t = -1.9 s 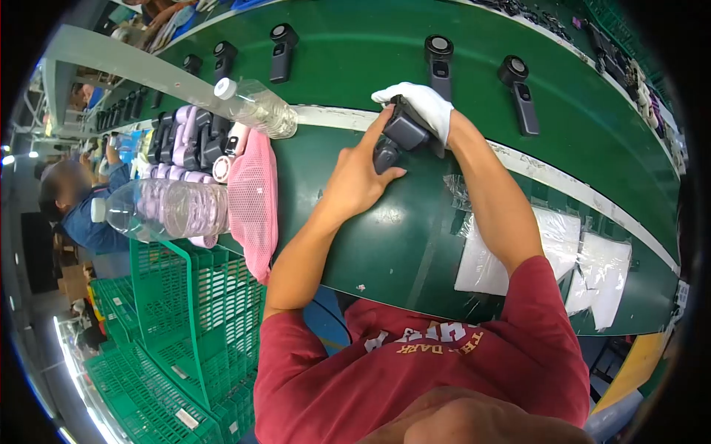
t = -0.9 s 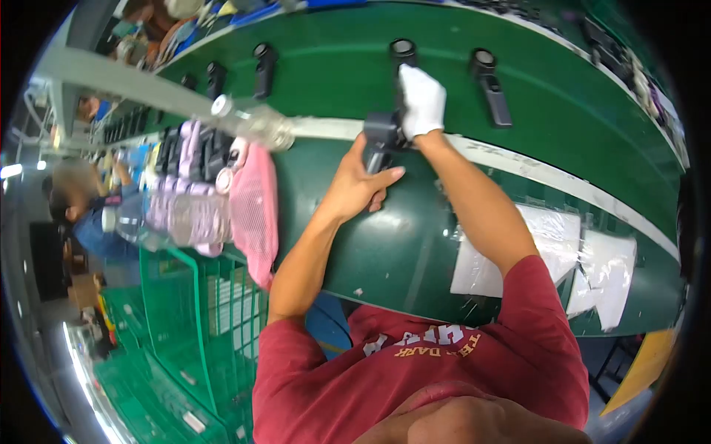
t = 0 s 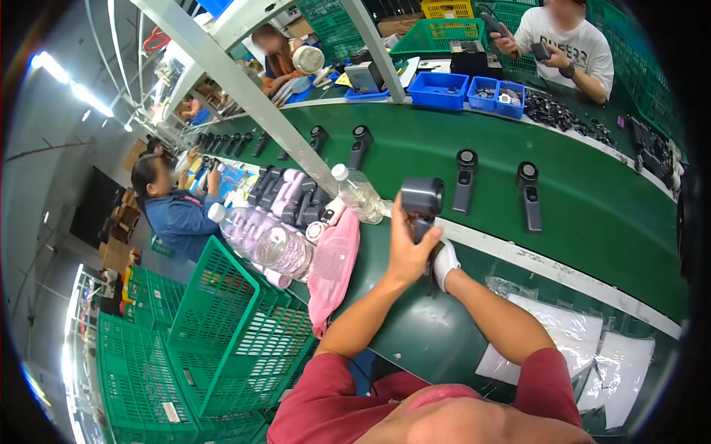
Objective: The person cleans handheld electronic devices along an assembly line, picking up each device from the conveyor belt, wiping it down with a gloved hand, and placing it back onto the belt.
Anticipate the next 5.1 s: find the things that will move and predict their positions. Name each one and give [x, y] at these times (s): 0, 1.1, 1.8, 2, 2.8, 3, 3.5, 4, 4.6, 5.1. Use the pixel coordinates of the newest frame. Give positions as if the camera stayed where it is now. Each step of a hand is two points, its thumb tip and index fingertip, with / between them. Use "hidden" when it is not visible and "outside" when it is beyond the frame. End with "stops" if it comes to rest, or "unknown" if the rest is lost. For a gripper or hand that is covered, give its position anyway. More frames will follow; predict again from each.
dark gray handheld fan: [422, 211] [398, 153] [359, 149] stops
dark gray handheld fan: [464, 180] [464, 180] [441, 190] [454, 233] [448, 223] [455, 228] [462, 236] [453, 211] [451, 224] [418, 131]
left hand: [439, 228]/[405, 190] [413, 161]/[389, 154] [449, 210]/[427, 180] [459, 256]/[443, 214] [456, 256]/[442, 211] [457, 259]/[443, 215] [461, 269]/[453, 224] [455, 235]/[419, 191] [456, 242]/[441, 208] [431, 146]/[406, 135]
right hand: [436, 224]/[421, 224] [445, 214]/[464, 225] [479, 181]/[488, 202] [463, 185]/[465, 199] [462, 197]/[450, 203] [473, 189]/[471, 190] [488, 184]/[486, 187] [434, 218]/[419, 221] [445, 213]/[429, 215] [475, 195]/[487, 213]

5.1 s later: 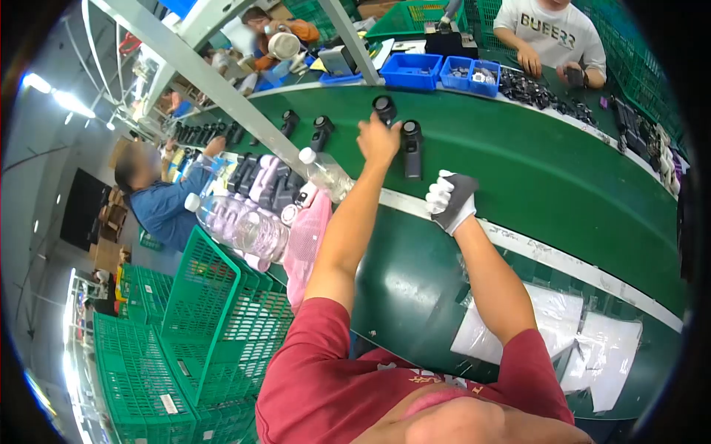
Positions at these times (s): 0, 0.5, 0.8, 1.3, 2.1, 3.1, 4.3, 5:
dark gray handheld fan: [383, 112] [309, 129] stops
dark gray handheld fan: [412, 148] [414, 138] [408, 145] [406, 175] [444, 218] [433, 207] [392, 177] [398, 189]
left hand: [399, 126]/[375, 116] [417, 157]/[394, 146] [413, 163]/[394, 149] [411, 206]/[384, 164] [435, 245]/[437, 197] [434, 242]/[421, 196] [408, 202]/[373, 168] [403, 208]/[391, 178]
right hand: [443, 172]/[456, 190] [457, 163]/[467, 182] [460, 165]/[468, 183] [458, 160]/[466, 180] [433, 182]/[432, 188] [463, 161]/[460, 176] [406, 197]/[395, 199] [407, 195]/[397, 194]

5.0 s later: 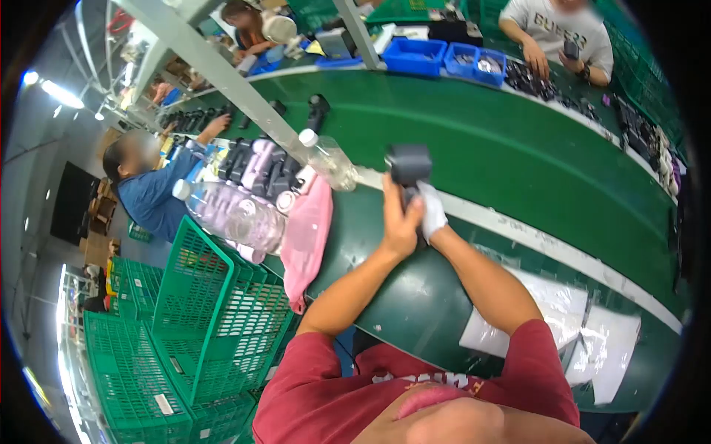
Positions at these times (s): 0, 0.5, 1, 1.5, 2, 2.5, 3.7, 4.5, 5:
dark gray handheld fan: [409, 175] [390, 170] [418, 170] [398, 113] [342, 113] stops
left hand: [417, 195]/[402, 164] [400, 185]/[393, 159] [421, 190]/[411, 160] [416, 121]/[396, 106] [506, 177]/[514, 188] [467, 295]/[475, 288] [452, 284]/[470, 277] [311, 285]/[316, 289] [255, 304]/[254, 311]
right hand: [413, 183]/[401, 180] [434, 158]/[438, 173] [415, 180]/[401, 183] [449, 160]/[462, 174] [442, 159]/[454, 172] [447, 159]/[456, 175] [445, 174]/[452, 186] [442, 160]/[453, 175] [450, 157]/[461, 173]

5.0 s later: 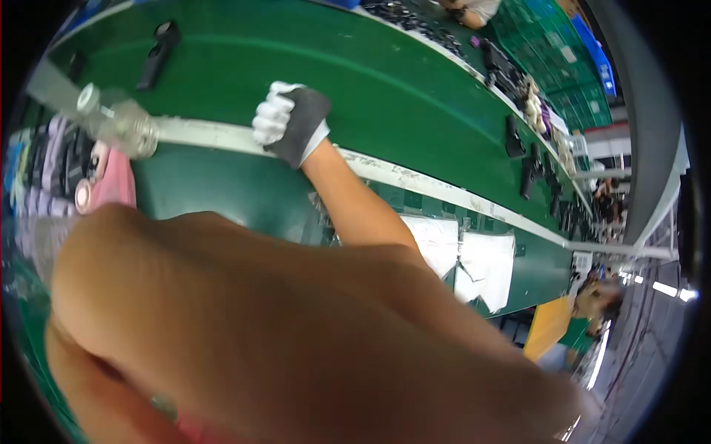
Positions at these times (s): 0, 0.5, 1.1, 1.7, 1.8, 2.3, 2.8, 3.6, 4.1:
right hand: [281, 87]/[297, 107] [281, 85]/[296, 108] [282, 86]/[299, 109] [268, 88]/[288, 112] [268, 88]/[288, 112] [267, 86]/[288, 111] [275, 86]/[291, 108] [393, 82]/[395, 108] [362, 84]/[357, 83]

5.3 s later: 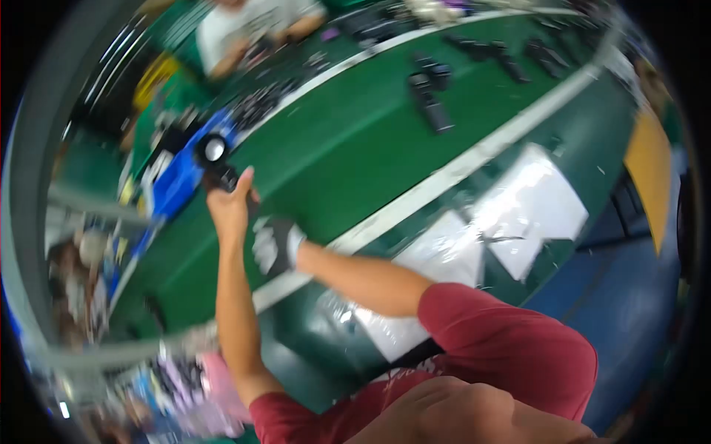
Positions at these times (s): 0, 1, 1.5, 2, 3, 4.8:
dark gray handheld fan: [219, 169] [267, 310] [265, 301] [260, 300] [232, 305] [193, 270]
left hand: [253, 175]/[232, 168] [282, 328]/[251, 303] [281, 318]/[240, 294] [277, 318]/[255, 297] [252, 321]/[205, 319] [331, 153]/[319, 156]
right hand: [260, 223]/[278, 232] [240, 277]/[250, 277] [240, 275]/[238, 283] [235, 274]/[238, 270] [242, 280]/[236, 292] [273, 219]/[275, 232]

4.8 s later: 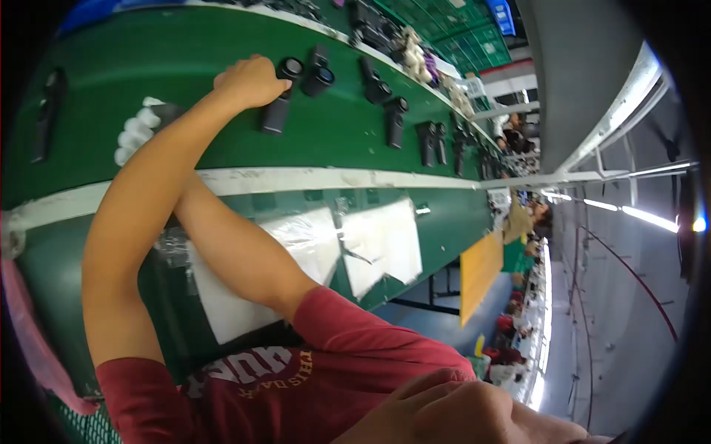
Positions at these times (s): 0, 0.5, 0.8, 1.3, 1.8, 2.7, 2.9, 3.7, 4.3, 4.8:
dark gray handheld fan: [281, 94] [222, 63] [94, 145] [101, 230] [64, 211] [87, 224] [68, 243] [53, 285] [47, 93] [39, 107]
left hand: [274, 82]/[254, 76] [255, 61]/[231, 36] [119, 180]/[82, 120] [115, 260]/[91, 196] [102, 242]/[70, 174] [123, 246]/[84, 185] [116, 235]/[50, 190] [94, 258]/[63, 199] [60, 102]/[42, 101] [225, 69]/[195, 44]
right hand: [161, 102]/[157, 117] [175, 99]/[167, 104] [161, 80]/[156, 106] [93, 159]/[100, 171] [95, 158]/[82, 178] [147, 106]/[138, 114] [106, 152]/[80, 169] [97, 172]/[77, 182] [158, 103]/[170, 135] [153, 99]/[156, 115]

